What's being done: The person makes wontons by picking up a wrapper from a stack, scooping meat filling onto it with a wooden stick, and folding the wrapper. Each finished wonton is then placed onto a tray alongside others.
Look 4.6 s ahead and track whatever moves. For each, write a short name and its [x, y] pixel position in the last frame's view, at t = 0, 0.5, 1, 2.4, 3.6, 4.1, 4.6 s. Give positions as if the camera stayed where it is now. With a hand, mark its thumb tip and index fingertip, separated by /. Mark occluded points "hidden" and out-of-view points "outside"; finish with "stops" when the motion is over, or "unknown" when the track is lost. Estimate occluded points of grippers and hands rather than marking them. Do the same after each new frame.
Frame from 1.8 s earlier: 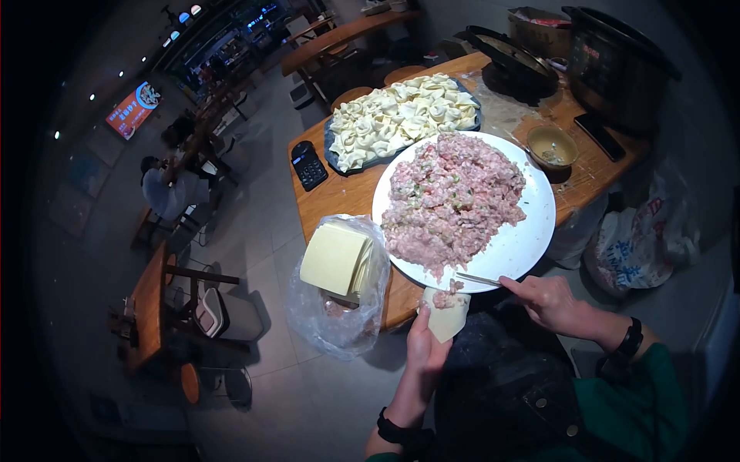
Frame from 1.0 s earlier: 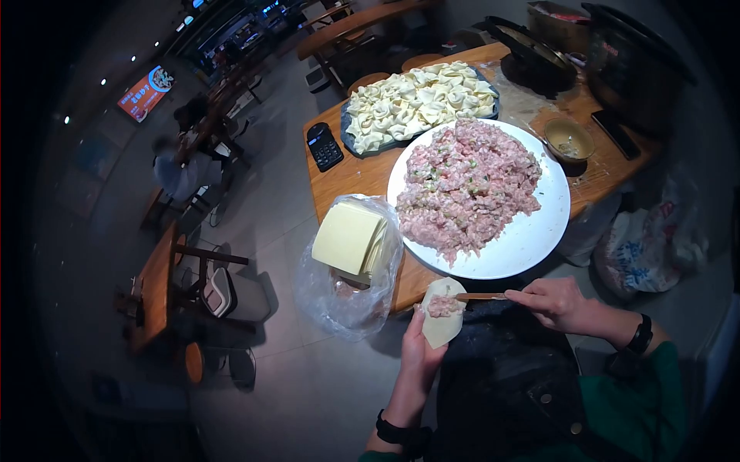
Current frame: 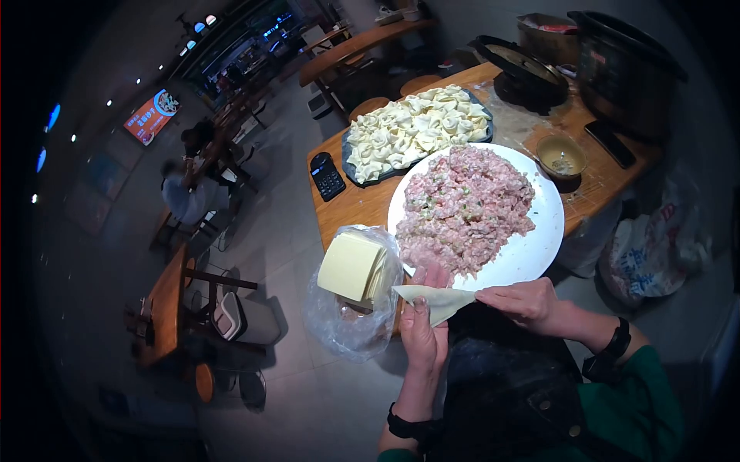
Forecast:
flat wooden stick: [474, 293] [569, 166] [486, 258] [444, 144] [490, 278] [494, 283] [494, 270]
pale square wonton wrapper: [437, 301] [448, 299] [466, 297] [439, 180] hidden hidden hidden
pale square wonton wrapper: [349, 266] [349, 266] [349, 266] [349, 266] [350, 261] [344, 248] [391, 334]
left hand: [419, 296]/[414, 270] [433, 287]/[434, 276] [458, 286]/[456, 269] [431, 285]/[431, 257] [349, 292]/[351, 282] [320, 252]/[323, 249] [375, 335]/[374, 313]
right hand: [501, 304]/[481, 298] [589, 173]/[585, 172] [517, 267]/[514, 269] [456, 176]/[461, 167] [523, 283]/[510, 275] [529, 290]/[517, 281] [533, 278]/[513, 268]

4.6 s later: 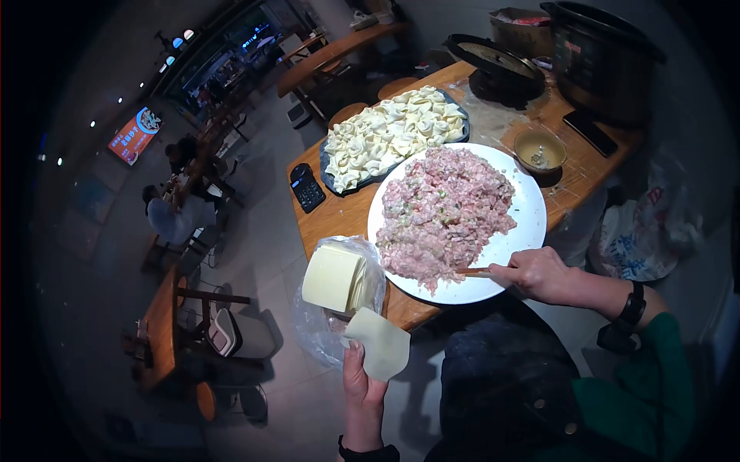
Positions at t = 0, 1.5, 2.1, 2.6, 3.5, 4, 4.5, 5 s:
flat wooden stick: [476, 271] [483, 279] [466, 327] [462, 313] [465, 330] [563, 175] [477, 266] [449, 293]
pale square wonton wrapper: [378, 343] [455, 326] [449, 332] [441, 333] [467, 339] [461, 338] [436, 341] [433, 327]
left hand: [361, 346]/[359, 324] [434, 316]/[448, 304] [424, 330]/[439, 316] [416, 330]/[431, 314] [447, 334]/[461, 323] [438, 330]/[454, 317] [413, 339]/[425, 325] [411, 322]/[425, 307]
right hand: [517, 277]/[495, 269] [524, 292]/[503, 278] [504, 326]/[488, 318] [504, 315]/[488, 307] [493, 314]/[492, 308] [574, 197]/[573, 198] [525, 269]/[501, 260] [498, 298]/[471, 287]

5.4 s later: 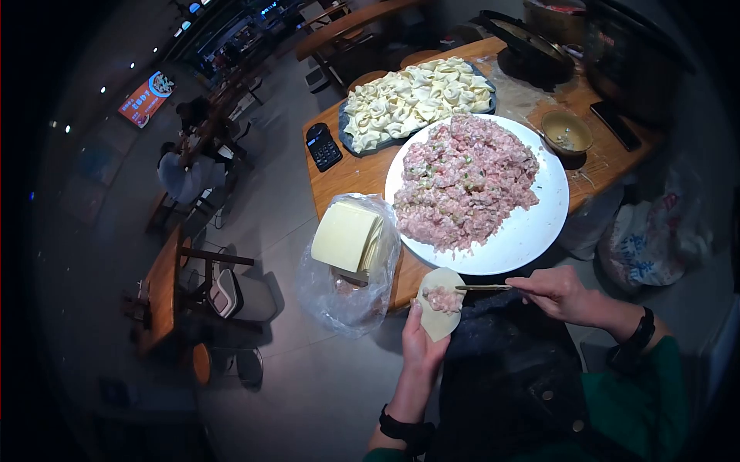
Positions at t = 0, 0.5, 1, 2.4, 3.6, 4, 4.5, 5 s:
flat wooden stick: [483, 288] [480, 281] [476, 274] [491, 248] [482, 170] [506, 217] [498, 240] [500, 229]
pale square wonton wrapper: [441, 304] [430, 287] [433, 277] [463, 271] hidden hidden hidden hidden
pale square wonton wrapper: [345, 237] [345, 237] [345, 237] [345, 237] [345, 237] [344, 232] [295, 221] [390, 316]
left hand: [414, 299]/[431, 283] [388, 283]/[402, 249] [414, 271]/[411, 246] [437, 261]/[436, 244] [346, 262]/[345, 249] [341, 261]/[341, 254] [273, 230]/[281, 215] [363, 324]/[373, 292]
right hand: [526, 295]/[509, 282] [497, 275]/[467, 268] [501, 286]/[484, 273] [480, 279]/[483, 263] [512, 184]/[497, 180] [533, 229]/[521, 227] [542, 255]/[525, 241] [537, 244]/[523, 231]

